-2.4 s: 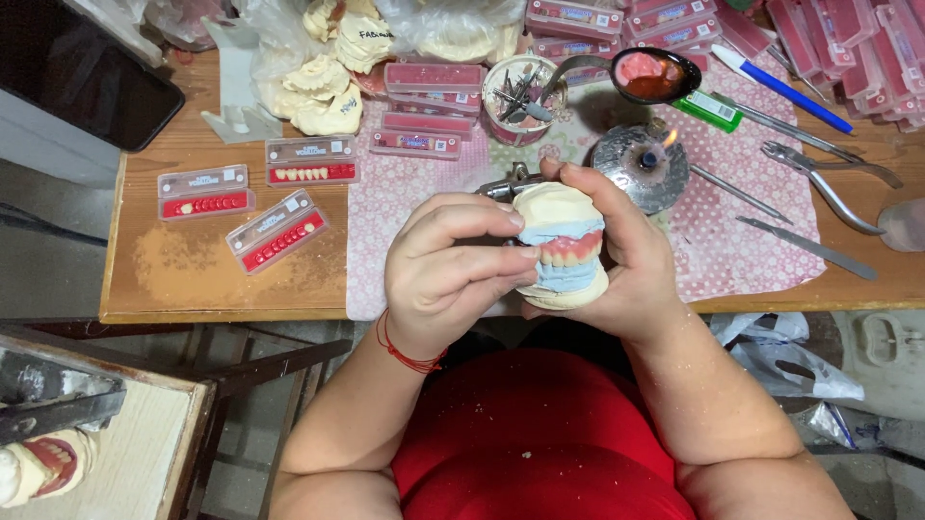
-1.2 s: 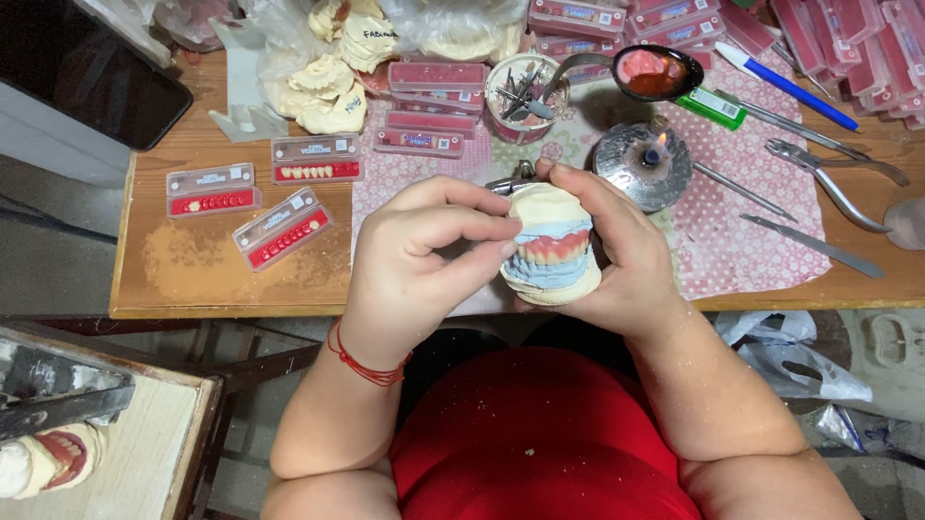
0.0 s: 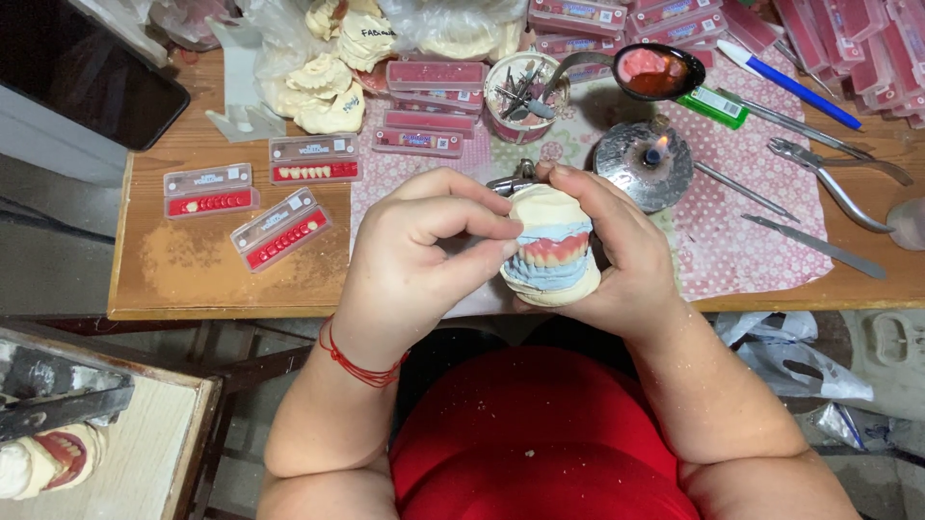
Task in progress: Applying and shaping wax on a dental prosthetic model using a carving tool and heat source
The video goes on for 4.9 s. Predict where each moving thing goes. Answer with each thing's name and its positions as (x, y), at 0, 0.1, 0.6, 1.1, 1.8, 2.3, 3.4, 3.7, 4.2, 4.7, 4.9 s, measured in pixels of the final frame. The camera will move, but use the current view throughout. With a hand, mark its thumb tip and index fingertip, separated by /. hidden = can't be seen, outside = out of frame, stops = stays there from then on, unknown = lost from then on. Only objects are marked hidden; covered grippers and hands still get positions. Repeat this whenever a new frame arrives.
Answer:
dental model on metal articulator: (549, 244) (549, 244) (554, 244) (590, 247) (589, 257) (581, 254) (595, 276) (603, 280) stops
left hand: (510, 241)/(517, 239) (511, 242)/(517, 237) (500, 229)/(515, 222) (572, 335)/(553, 207) (569, 322)/(547, 207) (556, 302)/(540, 202) (568, 331)/(551, 236) (573, 334)/(560, 246) stops
right hand: (513, 301)/(562, 179) (514, 296)/(561, 179) (526, 313)/(570, 172) (606, 336)/(581, 175) (602, 346)/(580, 180) (576, 343)/(595, 183) (616, 377)/(579, 204) (632, 388)/(582, 210) (634, 379)/(587, 212) (634, 392)/(587, 212) (634, 393)/(589, 212)

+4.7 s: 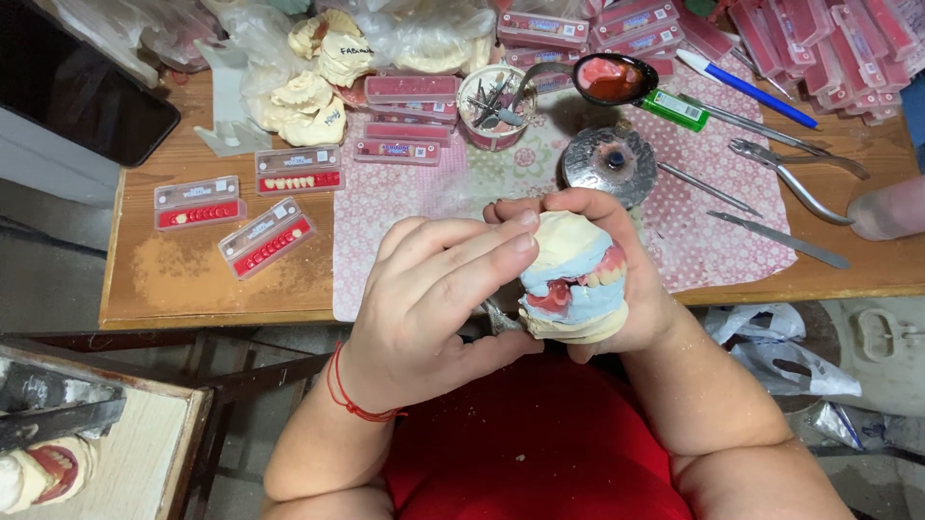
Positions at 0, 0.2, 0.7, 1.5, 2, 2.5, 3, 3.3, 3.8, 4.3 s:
dental model on metal articulator: (572, 276) (572, 276) (569, 278) (511, 244) (471, 249) (492, 244) (507, 251) (501, 257) (481, 259) (492, 263)
flat metal scalpel: (781, 238) (781, 238) (781, 238) (781, 238) (781, 238) (771, 245) (762, 250) (758, 257) (679, 256) (564, 253)
left hand: (547, 324)/(526, 244) (547, 324)/(527, 244) (545, 323)/(523, 243) (471, 277)/(447, 192) (511, 283)/(412, 200) (519, 275)/(450, 190) (528, 282)/(475, 197) (527, 282)/(467, 211) (501, 293)/(446, 220) (523, 295)/(463, 224)
right hand: (604, 382)/(555, 214) (604, 383)/(556, 214) (588, 382)/(560, 215) (495, 323)/(540, 197) (496, 365)/(527, 224) (723, 198)/(726, 179) (785, 263)/(768, 243) (782, 276)/(763, 254) (611, 272)/(577, 254) (561, 279)/(573, 267)

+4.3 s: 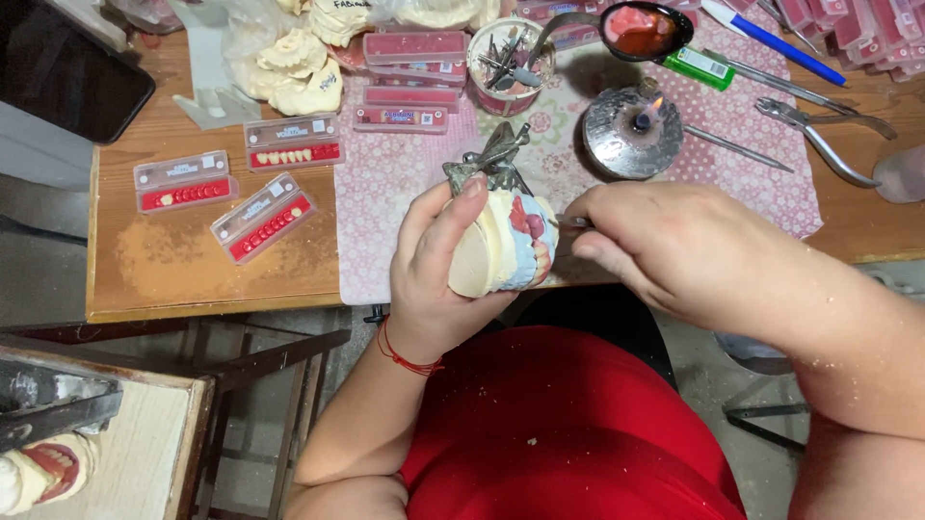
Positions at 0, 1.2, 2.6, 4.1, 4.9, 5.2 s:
dental model on metal articulator: (503, 235) (500, 246) (495, 241) (477, 212) (480, 213) (487, 215)
flat metal scalpel: (581, 222) (565, 244) hidden hidden (810, 163) (810, 163)
yellow utility knife: hidden hidden hidden (644, 381) (631, 351) (634, 360)
left hand: (535, 268)/(472, 194) (540, 284)/(482, 197) (517, 285)/(461, 193) (510, 252)/(442, 161) stops
right hand: (578, 250)/(588, 236) (556, 276)/(613, 251) (722, 218)/(739, 160) (689, 376)/(694, 381) (668, 361)/(664, 356) (671, 369)/(668, 361)

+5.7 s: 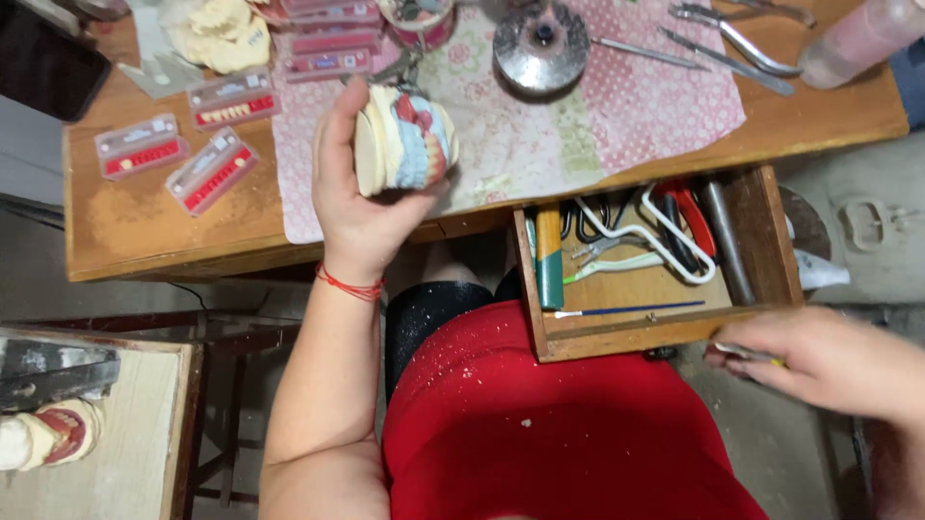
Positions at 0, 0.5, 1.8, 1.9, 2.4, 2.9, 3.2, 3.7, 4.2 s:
dental model on metal articulator: (403, 137) (514, 207) (726, 174) (728, 174) (718, 181) (703, 184) (695, 182) (698, 173) (699, 174)
yellow utility knife: (754, 355) (727, 227) (805, 185) (806, 185) (797, 194) (785, 198) (779, 196) (785, 182) (790, 184)
left hand: (444, 182)/(359, 88) (538, 258)/(482, 164) (715, 210)/(752, 115) (718, 208)/(752, 116) (713, 218)/(743, 114) (689, 233)/(722, 114) (684, 239)/(711, 115) (677, 222)/(718, 108) (685, 241)/(714, 112)
right hand: (728, 370)/(714, 365) (702, 235)/(686, 226) (755, 233)/(846, 206) (754, 231)/(843, 203) (748, 232)/(858, 210) (736, 239)/(832, 209) (733, 237)/(824, 208) (740, 223)/(837, 195) (733, 236)/(843, 196)

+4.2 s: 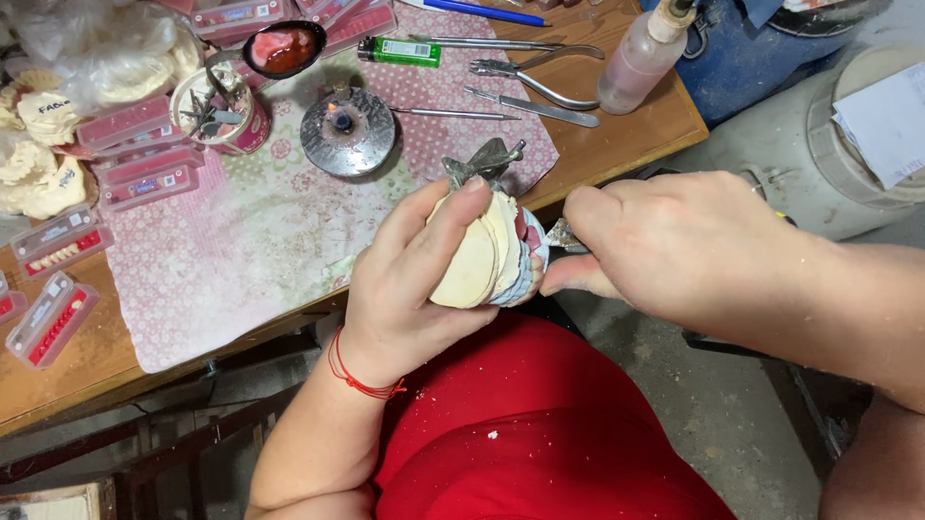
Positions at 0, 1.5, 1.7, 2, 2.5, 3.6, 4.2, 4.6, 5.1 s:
yellow utility knife: (569, 235) (563, 230) (559, 233) (557, 233) (553, 235) (550, 234) (549, 233) (549, 238) (551, 242)
left hand: (503, 300)/(472, 195) (493, 284)/(466, 201) (478, 290)/(466, 202) (479, 285)/(468, 202) (498, 280)/(473, 194) (484, 287)/(459, 190) (482, 283)/(457, 187) (485, 291)/(455, 188) (488, 289)/(454, 188)
right hand: (546, 285)/(620, 235) (523, 281)/(613, 227) (523, 280)/(613, 228) (527, 279)/(609, 229) (530, 271)/(601, 233) (524, 273)/(596, 229) (520, 272)/(598, 227) (524, 280)/(593, 235) (525, 281)/(588, 236)

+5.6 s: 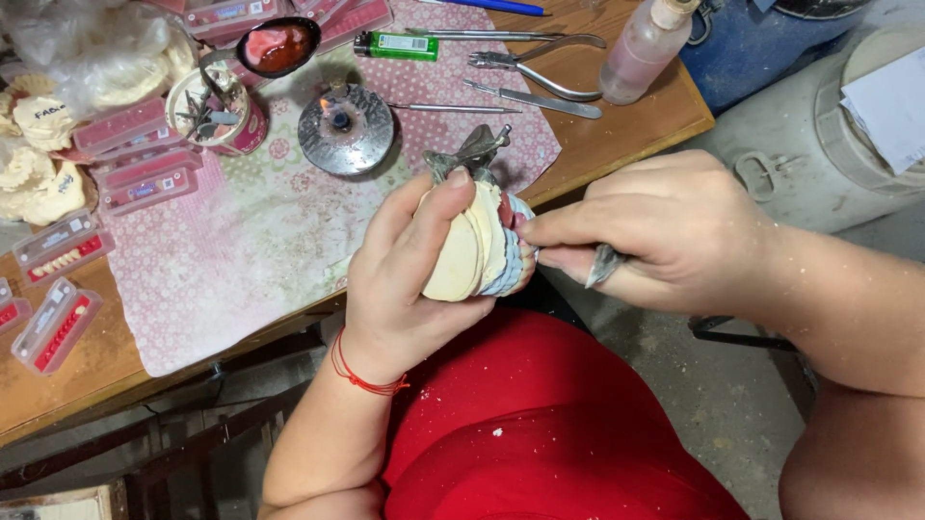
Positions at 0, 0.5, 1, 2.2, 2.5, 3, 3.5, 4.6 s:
yellow utility knife: (606, 263) (609, 273) (577, 233) (659, 212) (656, 211) (658, 206) (662, 211) (683, 201)
left hand: (497, 281)/(457, 187) (490, 287)/(441, 180) (499, 273)/(471, 202) (482, 283)/(473, 189) (481, 270)/(456, 177) (476, 275)/(464, 191) (491, 274)/(469, 190) (503, 267)/(455, 189)
right hand: (542, 246)/(529, 231) (562, 255)/(563, 244) (551, 283)/(621, 230) (543, 267)/(608, 214) (536, 258)/(599, 214) (532, 269)/(605, 204) (536, 265)/(603, 210) (536, 271)/(642, 205)

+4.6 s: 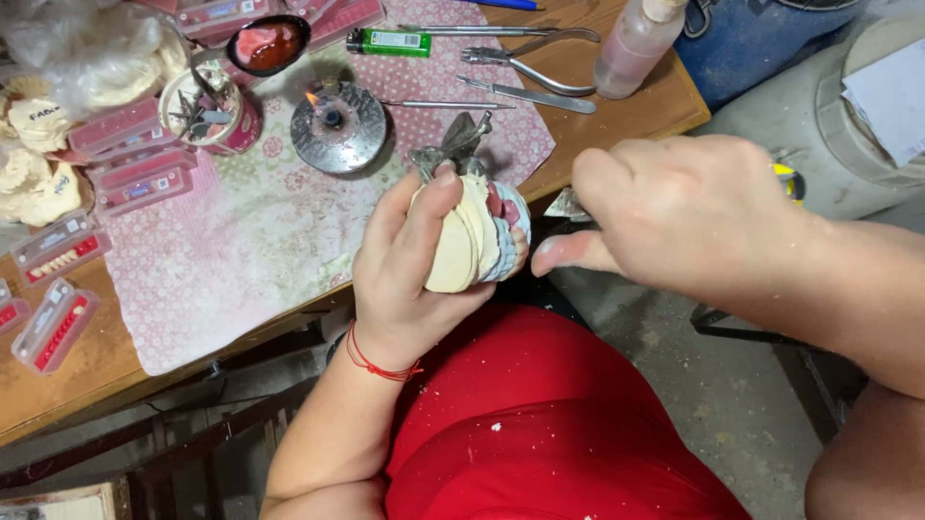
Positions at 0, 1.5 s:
yellow utility knife: (676, 195) (648, 210)
right hand: (530, 267)/(635, 199) (521, 263)/(596, 212)

